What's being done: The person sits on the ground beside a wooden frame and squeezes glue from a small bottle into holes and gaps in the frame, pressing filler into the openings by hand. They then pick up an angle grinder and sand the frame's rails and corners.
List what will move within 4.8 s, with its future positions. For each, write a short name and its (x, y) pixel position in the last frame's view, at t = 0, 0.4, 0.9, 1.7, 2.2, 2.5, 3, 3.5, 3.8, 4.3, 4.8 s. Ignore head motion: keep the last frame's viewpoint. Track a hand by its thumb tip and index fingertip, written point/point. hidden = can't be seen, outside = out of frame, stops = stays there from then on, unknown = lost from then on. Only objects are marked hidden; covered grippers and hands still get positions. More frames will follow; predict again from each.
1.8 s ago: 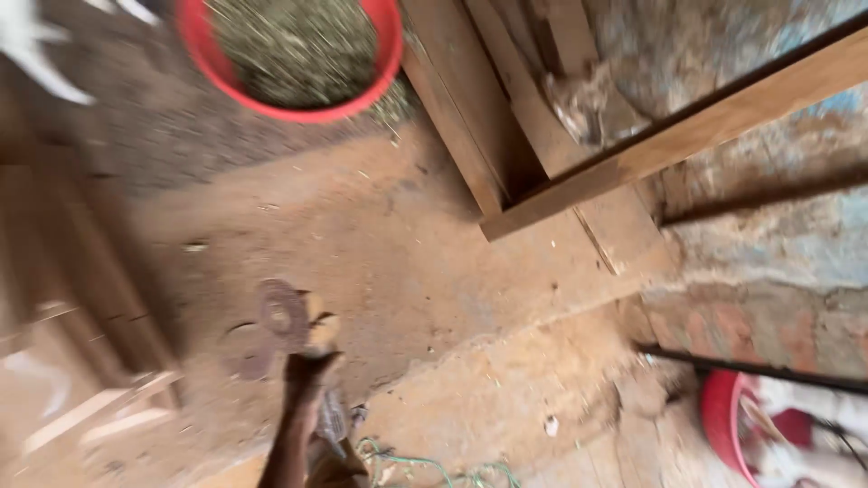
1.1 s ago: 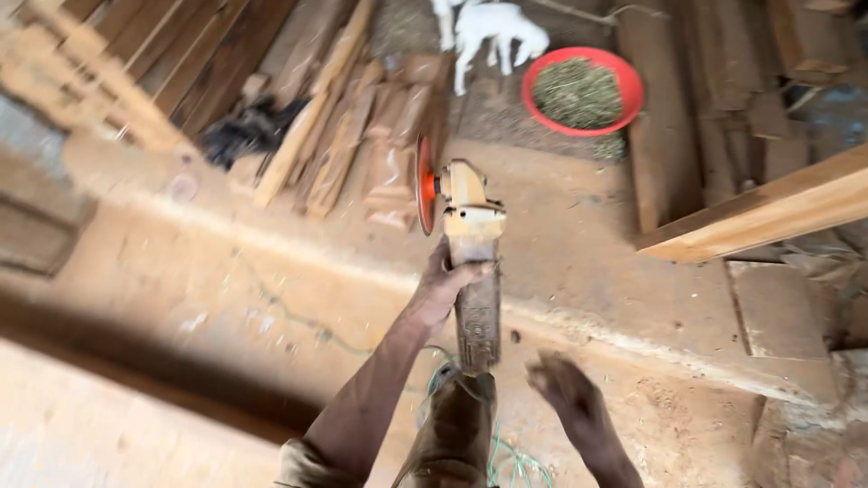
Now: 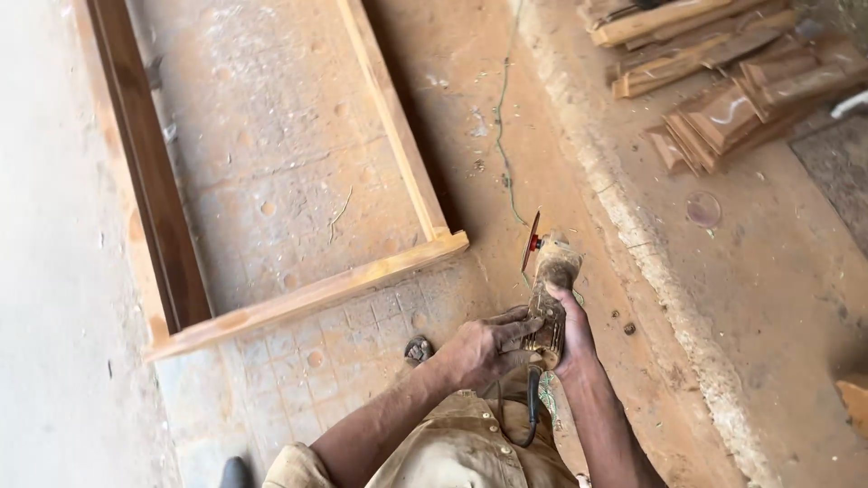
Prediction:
yellow angle grinder with orange sanding disc: (551, 290) (530, 271) (508, 301) (382, 306) (424, 287) (402, 299) (407, 295) (401, 295) (422, 289) (422, 286) (409, 288)
left hand: (532, 363)/(539, 322) (524, 362)/(511, 315) (469, 366)/(456, 365) (398, 298)/(394, 303) (435, 289)/(418, 292) (418, 294)/(406, 297) (422, 293)/(408, 297) (416, 292)/(404, 297) (430, 295)/(414, 296) (430, 292)/(415, 292) (420, 289)/(407, 294)
right hand: (555, 285)/(542, 291) (526, 282)/(523, 286) (510, 324)/(522, 302) (401, 324)/(407, 309) (425, 318)/(441, 298) (415, 323)/(428, 302) (417, 322)/(432, 302) (411, 322)/(426, 301) (418, 316)/(436, 304) (417, 313)/(437, 300) (409, 316)/(426, 301)

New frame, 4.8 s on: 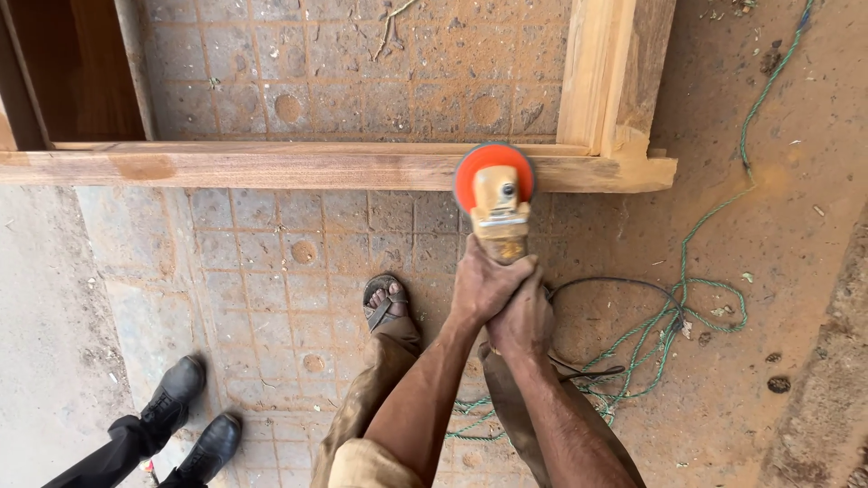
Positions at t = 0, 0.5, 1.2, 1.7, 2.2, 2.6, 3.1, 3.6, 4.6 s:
yellow angle grinder with orange sanding disc: (502, 232) (462, 249) (668, 247) (537, 255) (429, 236) (533, 240) (294, 230) (451, 229) (611, 248)
left hand: (531, 258)/(492, 239) (501, 270)/(468, 251) (689, 289)/(634, 251) (570, 277)/(540, 252) (462, 253)/(431, 231) (546, 277)/(507, 242) (330, 238)/(328, 238) (463, 263)/(432, 231) (622, 285)/(580, 246)
right hand: (481, 287)/(522, 265) (467, 298)/(504, 270) (610, 292)/(641, 292) (515, 317)/(542, 289) (430, 303)/(462, 267) (500, 300)/(520, 279) (317, 296)/(346, 256) (415, 291)/(450, 268) (555, 301)/(585, 282)

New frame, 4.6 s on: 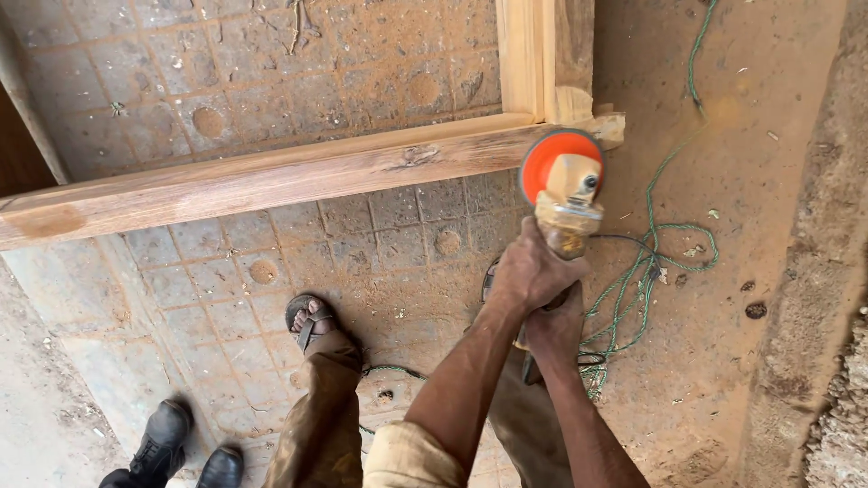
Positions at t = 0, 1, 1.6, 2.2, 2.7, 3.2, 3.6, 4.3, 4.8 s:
yellow angle grinder with orange sanding disc: (564, 225) (595, 210) (463, 235) (614, 214) (428, 241) (567, 204) (551, 219) (346, 239) (223, 264)
left hand: (579, 264)/(534, 227) (621, 243)/(572, 215) (509, 254)/(466, 231) (636, 250)/(583, 220) (476, 256)/(441, 236) (596, 235)/(544, 214) (582, 247)/(534, 224) (372, 267)/(343, 244) (240, 283)/(226, 266)
right hand: (517, 288)/(546, 263) (554, 280)/(588, 259) (466, 304)/(502, 261) (571, 277)/(599, 249) (445, 309)/(469, 267) (537, 277)/(572, 248) (528, 293)/(557, 259) (339, 317)/(376, 277) (244, 334)/(272, 292)

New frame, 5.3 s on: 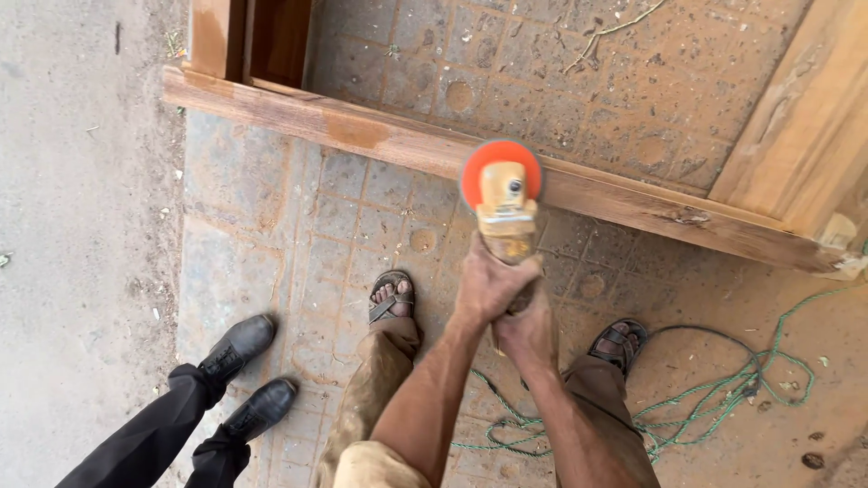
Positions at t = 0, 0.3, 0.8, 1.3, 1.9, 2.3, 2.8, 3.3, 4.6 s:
yellow angle grinder with orange sanding disc: (509, 229) (569, 253) (432, 231) (595, 275) (386, 202) (573, 251) (465, 218) (365, 189) (477, 250)
left hand: (534, 257)/(497, 231) (581, 292)/(537, 255) (467, 256)/(437, 232) (607, 312)/(564, 274) (424, 213)/(399, 199) (591, 283)/(549, 250) (487, 247)/(451, 225) (387, 213)/(361, 196) (491, 297)/(453, 265)
right hand: (484, 301)/(517, 275) (517, 311)/(551, 286) (424, 305)/(462, 269) (543, 331)/(576, 307) (400, 271)/(429, 235) (526, 316)/(560, 287) (446, 281)/(467, 256) (359, 264)/(391, 228) (445, 326)/(474, 305)

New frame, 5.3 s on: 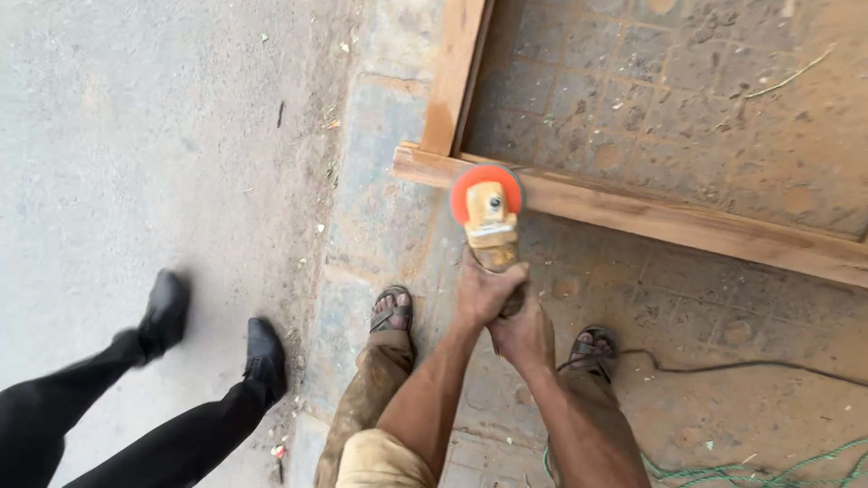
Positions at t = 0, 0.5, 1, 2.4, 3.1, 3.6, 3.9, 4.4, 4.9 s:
yellow angle grinder with orange sanding disc: (494, 243) (494, 228) (448, 227) (418, 215) (419, 226) (508, 247) (605, 274) (421, 214) (512, 228)
left hand: (526, 265)/(500, 244) (516, 256)/(487, 236) (475, 248)/(452, 230) (448, 236)/(423, 220) (448, 249)/(427, 231) (527, 276)/(494, 251) (611, 312)/(574, 274) (454, 229)/(431, 215) (534, 254)/(497, 236)
right hand: (483, 306)/(510, 285) (472, 292)/(505, 272) (436, 286)/(467, 269) (408, 280)/(446, 259) (411, 292)/(446, 267) (477, 309)/(508, 296) (548, 322)/(581, 305) (428, 277)/(456, 255) (483, 292)/(521, 268)

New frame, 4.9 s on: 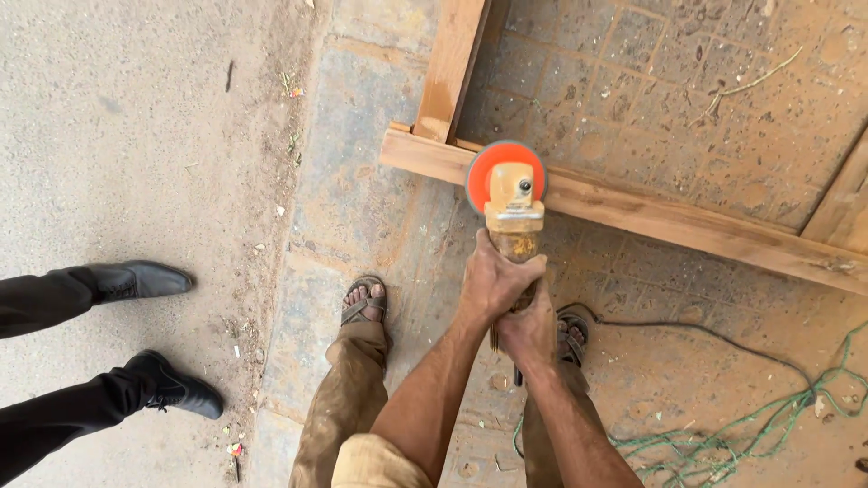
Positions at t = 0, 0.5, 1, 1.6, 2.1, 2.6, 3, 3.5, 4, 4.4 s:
yellow angle grinder with orange sanding disc: (514, 228) (482, 162) (470, 174) (475, 182) (457, 193) (616, 262) (755, 337) outside outside outside
left hand: (540, 258)/(496, 234) (514, 185)/(465, 177) (511, 193)/(460, 190) (509, 196)/(461, 191) (499, 206)/(451, 199) (648, 291)/(597, 266) (768, 390)/(710, 336) (521, 390)/(488, 360) (716, 428)/(660, 391) (716, 347)/(663, 334)
right hand: (484, 296)/(520, 269) (482, 239)/(509, 215) (485, 249)/(508, 220) (480, 257)/(507, 228) (471, 265)/(498, 232) (587, 323)/(617, 298) (717, 387)/(714, 382) outside outside outside

